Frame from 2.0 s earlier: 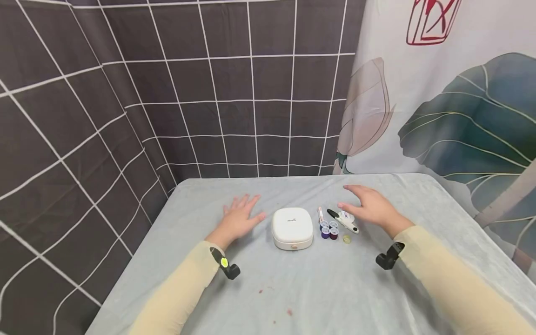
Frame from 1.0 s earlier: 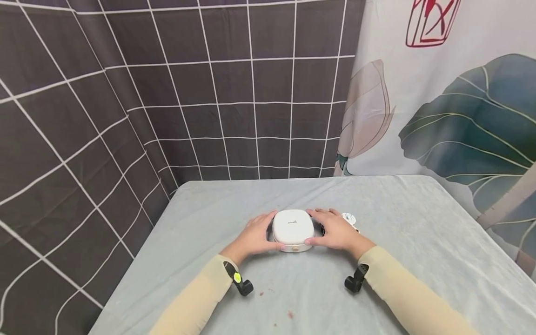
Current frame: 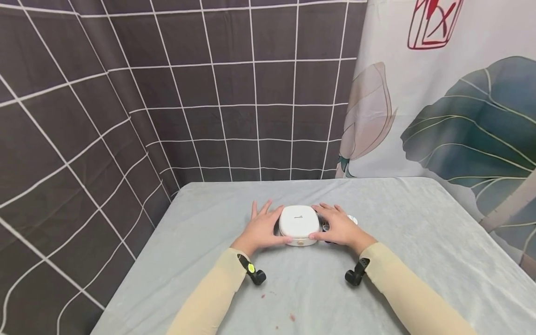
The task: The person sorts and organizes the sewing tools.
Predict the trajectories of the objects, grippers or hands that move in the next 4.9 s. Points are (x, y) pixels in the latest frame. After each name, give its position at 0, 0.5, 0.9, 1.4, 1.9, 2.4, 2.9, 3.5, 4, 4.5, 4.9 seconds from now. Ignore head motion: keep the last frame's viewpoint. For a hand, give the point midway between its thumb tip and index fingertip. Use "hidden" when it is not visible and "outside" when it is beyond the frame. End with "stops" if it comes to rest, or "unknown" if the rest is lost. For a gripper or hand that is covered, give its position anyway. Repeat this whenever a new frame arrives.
right hand: (314, 222) (307, 221) (302, 222) (299, 221) (299, 222) (299, 218) (300, 208) (309, 184) (313, 170) stops

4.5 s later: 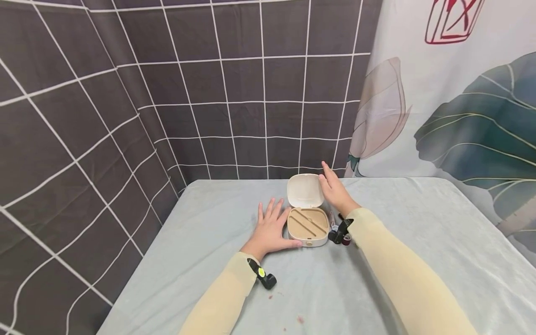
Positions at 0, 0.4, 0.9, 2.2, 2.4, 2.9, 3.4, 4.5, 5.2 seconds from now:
left hand: (300, 226) (300, 226) (300, 226) (299, 225) (299, 225) (303, 214) (319, 219) (323, 219) (323, 220)
right hand: (326, 168) (324, 172) (330, 174) (323, 225) stops

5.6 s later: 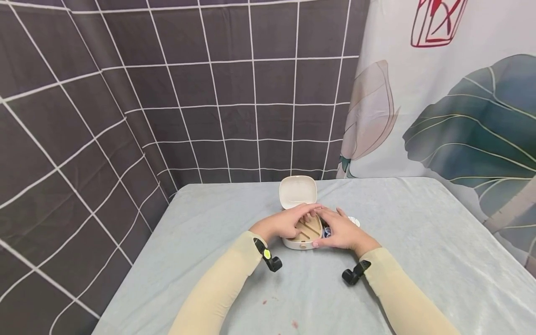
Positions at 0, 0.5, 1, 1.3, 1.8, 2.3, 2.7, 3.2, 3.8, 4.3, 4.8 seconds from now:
tan grooved insert tray: (307, 228) (307, 229) (307, 227) (308, 225) (299, 210) (281, 202) (265, 197) (251, 198) (248, 204) (256, 218) (256, 218)
left hand: (312, 219) (313, 219) (314, 216) (316, 214) (302, 196) (282, 187) (264, 183) (249, 185) (246, 191) (243, 188) (270, 198)

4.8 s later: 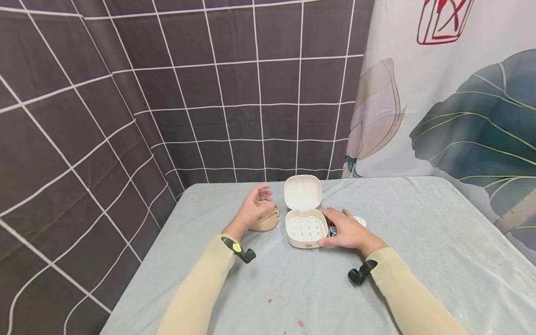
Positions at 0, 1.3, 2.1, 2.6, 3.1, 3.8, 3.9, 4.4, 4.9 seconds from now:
slate blue thread spool: hidden hidden (344, 232) (344, 232) (344, 233) (344, 233) (344, 233) (344, 228) (332, 220)
left hand: (275, 197) (298, 226) stops
right hand: (322, 226) (317, 229) (352, 207) (348, 218) (348, 230) (349, 232) (349, 232) (349, 226) (337, 219)

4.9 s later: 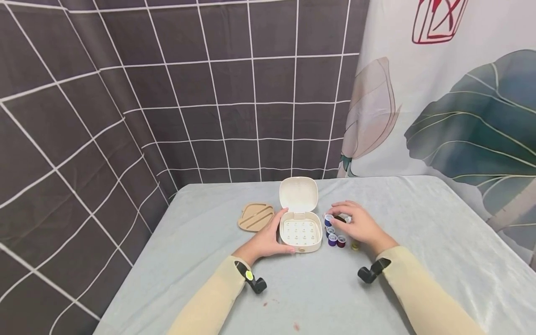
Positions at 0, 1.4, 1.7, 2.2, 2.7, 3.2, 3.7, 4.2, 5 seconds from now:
slate blue thread spool: (328, 221) (294, 216) (292, 216) (290, 218) stops
right hand: (334, 219) (299, 215) (297, 215) (295, 216) (292, 217) (292, 219) (293, 221) (293, 221) (325, 209)

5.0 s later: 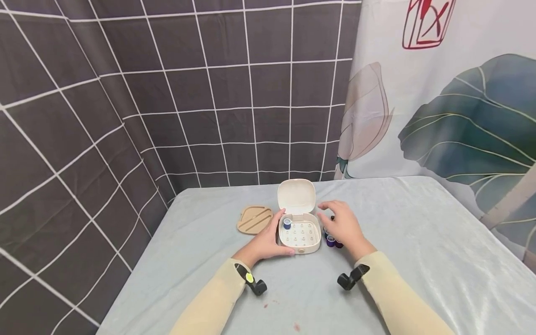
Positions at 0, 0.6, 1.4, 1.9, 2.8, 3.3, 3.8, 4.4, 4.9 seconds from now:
royal blue thread spool: hidden (328, 232) (327, 232) (327, 232) (327, 223) (322, 218) (307, 218) (297, 220) (295, 221)
right hand: (323, 210) (334, 225) (333, 230) (332, 230) (332, 219) (328, 214) (312, 214) (301, 217) (299, 218)

